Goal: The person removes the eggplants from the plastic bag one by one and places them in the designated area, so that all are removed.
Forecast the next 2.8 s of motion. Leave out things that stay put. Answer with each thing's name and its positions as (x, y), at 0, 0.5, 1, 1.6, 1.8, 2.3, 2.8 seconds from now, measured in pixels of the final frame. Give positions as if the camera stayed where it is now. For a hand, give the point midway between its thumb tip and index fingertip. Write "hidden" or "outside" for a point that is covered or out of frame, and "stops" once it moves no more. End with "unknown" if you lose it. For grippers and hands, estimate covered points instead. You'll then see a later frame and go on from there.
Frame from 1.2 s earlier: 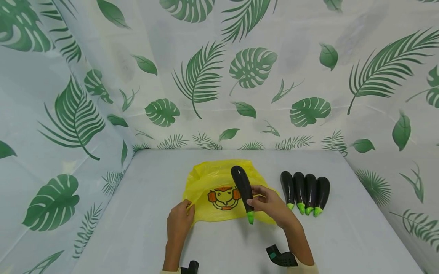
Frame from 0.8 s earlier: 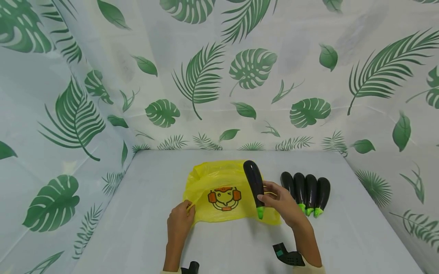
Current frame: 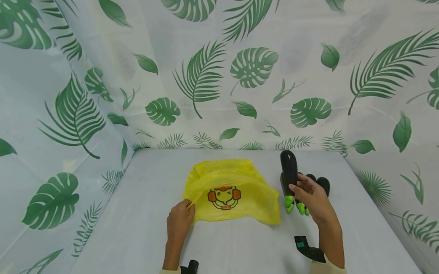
dark purple eggplant with green stem: (289, 176) (313, 180) (336, 184) (350, 198) (349, 200) (339, 199) (335, 198)
right hand: (300, 179) (321, 185) (344, 190) (358, 203) (357, 205) (349, 204) (345, 201)

